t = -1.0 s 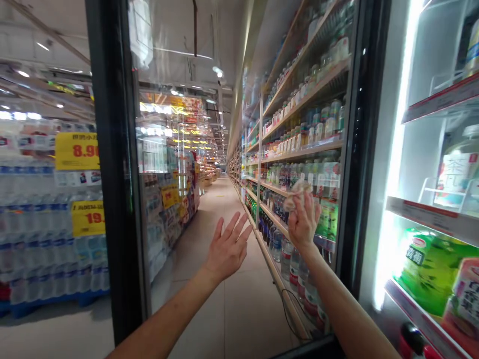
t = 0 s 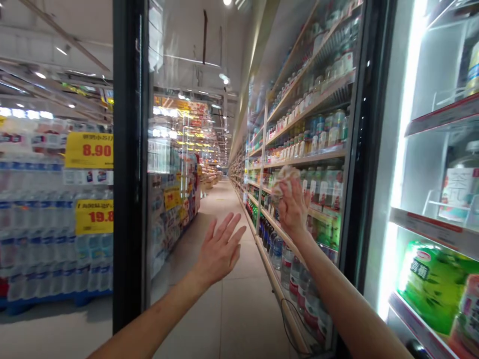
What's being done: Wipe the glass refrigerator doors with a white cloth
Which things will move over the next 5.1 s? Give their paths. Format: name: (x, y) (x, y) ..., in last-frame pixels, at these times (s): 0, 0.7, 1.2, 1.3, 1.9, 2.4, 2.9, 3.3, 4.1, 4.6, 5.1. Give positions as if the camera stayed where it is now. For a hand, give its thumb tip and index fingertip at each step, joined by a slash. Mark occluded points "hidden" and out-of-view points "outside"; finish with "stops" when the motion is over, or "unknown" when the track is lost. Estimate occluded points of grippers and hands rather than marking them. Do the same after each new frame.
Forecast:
white cloth: (286, 182) (285, 182) (254, 177) (222, 179) (180, 176) (182, 182) (202, 203) (214, 177) (255, 166) (285, 190) (302, 205)
left hand: (239, 244)/(246, 228) (210, 230)/(214, 211) (202, 222)/(211, 201) (211, 216)/(220, 193) (194, 185)/(194, 165) (192, 209)/(198, 189) (199, 221)/(211, 206) (211, 198)/(224, 185) (251, 190)/(262, 179) (279, 199)/(289, 194) (297, 216)/(304, 214)
right hand: (285, 199)/(284, 182) (275, 202)/(277, 184) (249, 196)/(252, 174) (228, 206)/(228, 182) (270, 193)/(277, 175) unknown

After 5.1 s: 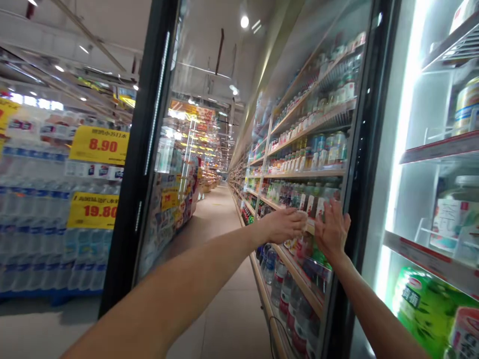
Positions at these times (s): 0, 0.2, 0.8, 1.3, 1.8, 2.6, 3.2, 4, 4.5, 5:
white cloth: (299, 220) (301, 190) (305, 208) (287, 202) (246, 161) (180, 155) (214, 198) (253, 190) (272, 186) (289, 191)
left hand: (293, 231)/(300, 230) (298, 210)/(306, 203) (303, 218)/(311, 213) (283, 209)/(293, 204) (248, 187)/(259, 177) (194, 177)/(201, 158) (206, 204)/(220, 194) (247, 198)/(262, 188) (269, 198)/(282, 189) (289, 210)/(298, 201)
right hand: (318, 217)/(325, 201) (325, 218)/(333, 202) (327, 224)/(334, 208) (311, 220)/(316, 202) (277, 195)/(282, 178) (270, 194)/(273, 176) (273, 197)/(277, 180) (287, 202)/(290, 184) (299, 208)/(304, 191) (315, 216)/(321, 200)

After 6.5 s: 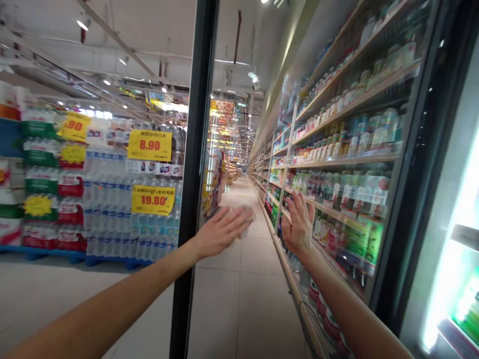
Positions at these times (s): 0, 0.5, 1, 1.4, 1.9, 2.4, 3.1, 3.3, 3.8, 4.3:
white cloth: (243, 218) (249, 216) (282, 245) (302, 248) (325, 219) (342, 217) (352, 216) (345, 218) (314, 198) (264, 154)
left hand: (237, 234)/(250, 223) (246, 239)/(259, 228) (275, 253)/(288, 244) (298, 253)/(310, 246) (321, 236)/(330, 228) (340, 240)/(349, 234) (349, 230)/(358, 227) (344, 225)/(352, 221) (310, 207)/(323, 201) (263, 180)/(276, 167)
right hand: (285, 216)/(288, 197) (282, 225)/(281, 207) (308, 230)/(309, 211) (324, 236)/(326, 218) (346, 240)/(352, 223) (368, 244)/(376, 226) (381, 245)/(389, 228) (377, 241)/(385, 224) (353, 230)/(361, 212) (317, 215)/(322, 197)

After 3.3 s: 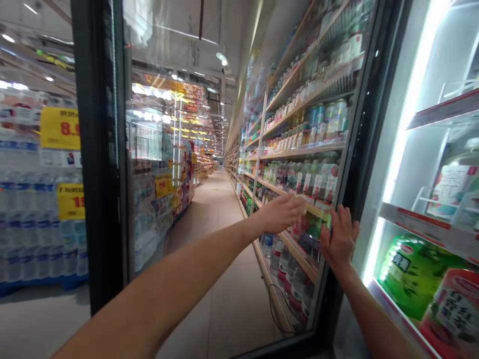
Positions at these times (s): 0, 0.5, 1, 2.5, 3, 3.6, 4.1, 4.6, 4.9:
white cloth: (296, 207) (265, 189) (203, 138) (181, 133) (214, 159) (289, 167) (295, 187) (264, 207) (271, 213)
left hand: (295, 215)/(303, 210) (261, 199)/(274, 191) (204, 170)/(219, 154) (151, 191)/(145, 167) (162, 190)/(160, 169) (181, 193)/(175, 172) (209, 210)/(209, 190) (212, 219)/(213, 199) (206, 238)/(209, 219)
right hand: (323, 226)/(330, 210) (303, 218)/(309, 200) (269, 207)/(272, 187) (181, 158)/(169, 135) (221, 177)/(214, 157) (269, 177)/(277, 160) (278, 205)/(283, 189) (263, 222)/(264, 206) (259, 228)/(262, 211)

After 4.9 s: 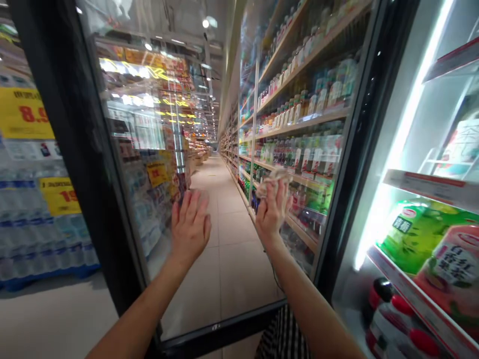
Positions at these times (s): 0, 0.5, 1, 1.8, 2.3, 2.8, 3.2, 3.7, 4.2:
white cloth: (275, 186) (221, 216) (197, 219) (249, 200) (283, 201) (290, 198) (296, 198) (276, 199) (267, 201)
left hand: (208, 217)/(209, 197) (189, 235)/(191, 215) (159, 254)/(150, 232) (184, 233)/(180, 213) (186, 231)/(180, 210) (197, 231)/(194, 211) (216, 231)/(218, 212) stops
right hand: (263, 203)/(265, 185) (225, 228)/(219, 213) (196, 238)/(187, 223) (238, 216)/(240, 199) (264, 216)/(270, 200) (274, 213)/(280, 197) (282, 210)/(289, 194) (268, 214)/(268, 199) (266, 214)/(265, 198)

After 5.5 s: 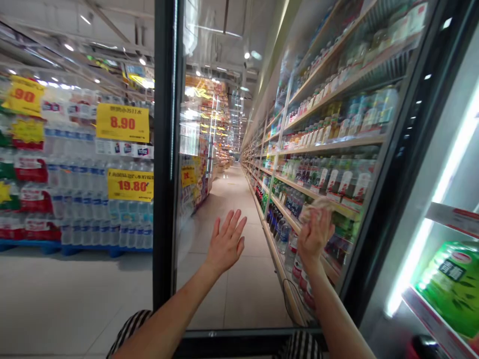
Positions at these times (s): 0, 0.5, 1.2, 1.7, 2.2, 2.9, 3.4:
white cloth: (317, 211) (336, 229) (314, 215) (322, 209) (299, 213) (321, 209) (298, 212)
right hand: (303, 227)/(308, 213) (316, 237)/(327, 224) (300, 230)/(305, 215) (303, 221)/(313, 207) (291, 229)/(294, 213) (301, 223)/(309, 207) (289, 228)/(293, 212)

